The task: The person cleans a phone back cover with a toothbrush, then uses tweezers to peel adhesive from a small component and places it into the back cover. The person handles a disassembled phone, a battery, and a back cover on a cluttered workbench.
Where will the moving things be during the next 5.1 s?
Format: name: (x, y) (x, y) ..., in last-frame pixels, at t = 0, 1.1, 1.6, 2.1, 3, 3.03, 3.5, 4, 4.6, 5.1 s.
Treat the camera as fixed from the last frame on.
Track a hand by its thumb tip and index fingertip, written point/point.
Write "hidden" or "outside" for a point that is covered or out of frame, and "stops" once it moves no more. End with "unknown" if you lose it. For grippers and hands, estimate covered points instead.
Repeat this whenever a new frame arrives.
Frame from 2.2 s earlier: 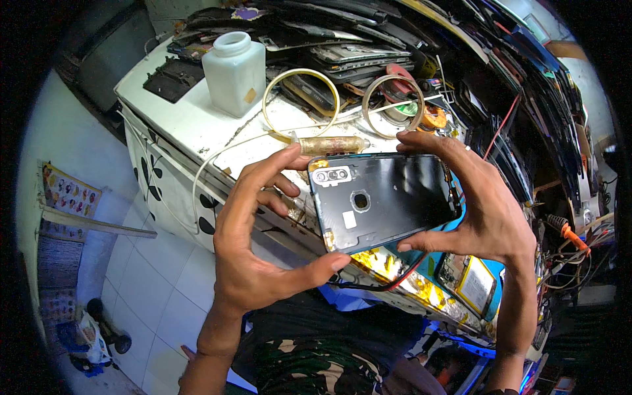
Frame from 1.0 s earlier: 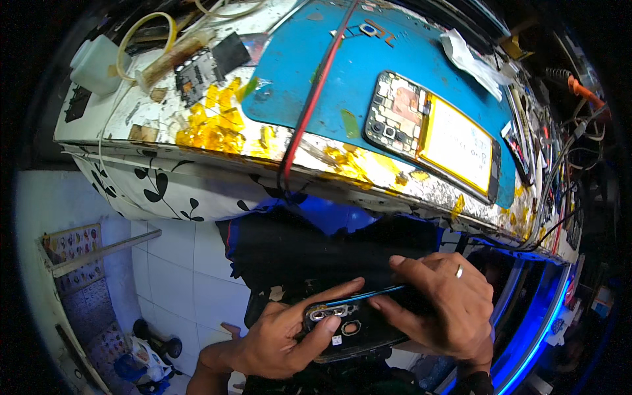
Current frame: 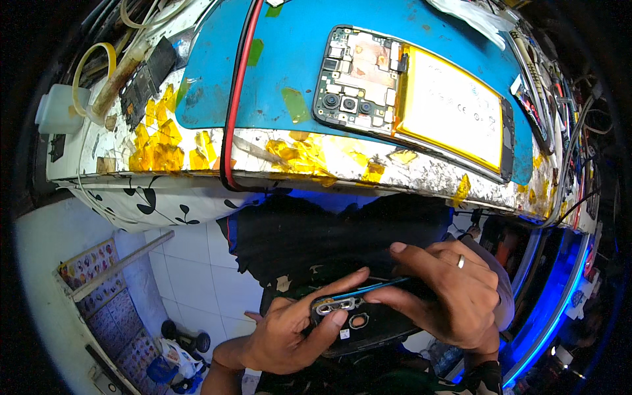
black phone back cover: (377, 318) (381, 317) (367, 304) (357, 305) (136, 96) (136, 96) (145, 94) (169, 72) stops
opened phone with yellow-edged battery: (417, 99) (417, 99) (417, 99) (419, 103) (434, 107) stops
crumpled white tissue: (472, 16) (472, 16) (472, 16) (472, 16) (472, 16) (472, 16) (472, 16) (457, 11) hidden (547, 57)
left hand: (341, 315)/(356, 279) (345, 311)/(356, 271) (311, 293)/(325, 254) (290, 291)/(310, 246) (128, 160)/(104, 116) (134, 168)/(102, 120) (153, 173)/(101, 129) (170, 165)/(111, 129) (135, 181)/(83, 150) unknown
right hand: (372, 291)/(391, 244) (387, 291)/(415, 241) (449, 191)/(471, 84) (446, 187)/(464, 84) outside outside outside (460, 48)/(456, 13) unknown

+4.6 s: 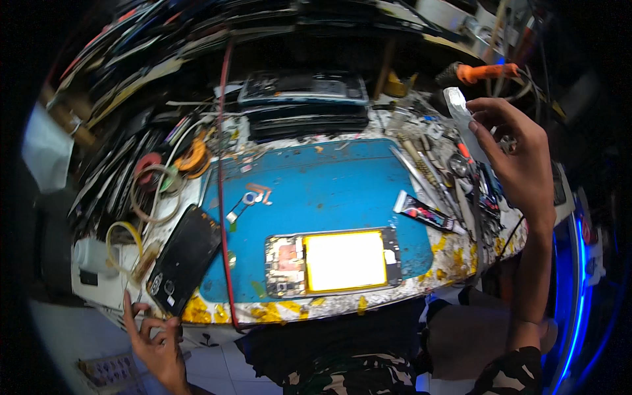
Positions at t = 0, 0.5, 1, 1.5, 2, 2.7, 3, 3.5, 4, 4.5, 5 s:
crumpled white tissue: (464, 120) (434, 141) (417, 153) stops
right hand: (474, 126)/(470, 103) (439, 154)/(442, 133) (408, 321)/(411, 312) (413, 373)/(417, 374) (408, 391)/(406, 394) (400, 347)/(394, 342) (358, 338)/(354, 332) (313, 339)/(315, 338) (316, 323)/(316, 322) (329, 317)/(328, 312) (389, 383)/(369, 373)

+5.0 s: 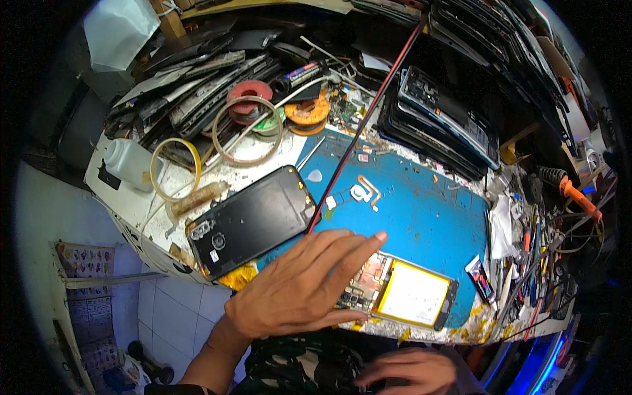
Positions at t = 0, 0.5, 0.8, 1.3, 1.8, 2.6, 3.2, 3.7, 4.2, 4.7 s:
opened phone with yellow-edged battery: (400, 289) (406, 298) (456, 270) (437, 265) (367, 231) (374, 281) (384, 287) (403, 287) (397, 286) (397, 286)
crumpled white tissue: (502, 225) (502, 225) (502, 225) (502, 225) (502, 225) (502, 225) (513, 261) (525, 258) stops
left hand: (362, 317)/(379, 234) (364, 322)/(391, 257) (380, 341)/(379, 213) (403, 317)/(421, 225) (350, 301)/(266, 153) (335, 316)/(374, 221) (348, 322)/(384, 253) (371, 326)/(395, 274) (335, 276)/(328, 237) (328, 280)/(322, 255)
right hand: outside/(363, 385) (425, 303)/(425, 278) (464, 281)/(465, 246) (430, 289)/(448, 264) (477, 305)/(486, 297) (476, 260)/(498, 236) (514, 279)/(526, 264) (503, 305)/(511, 294) (441, 253)/(441, 240) (365, 202)/(360, 177)

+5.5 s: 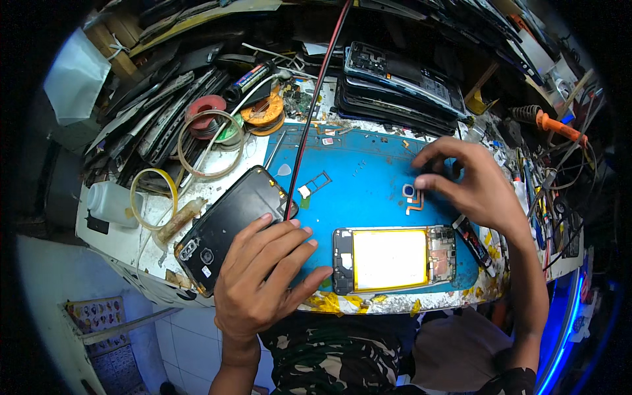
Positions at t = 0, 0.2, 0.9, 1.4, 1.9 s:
left hand: (323, 267)/(312, 245) (322, 272)/(311, 254) (310, 322)/(293, 317) (286, 308)/(273, 300) (293, 308)/(291, 306)
right hand: (419, 184)/(423, 170) (468, 213)/(473, 201) (491, 277)/(494, 277) (498, 290)/(503, 285) (497, 281)/(502, 279)

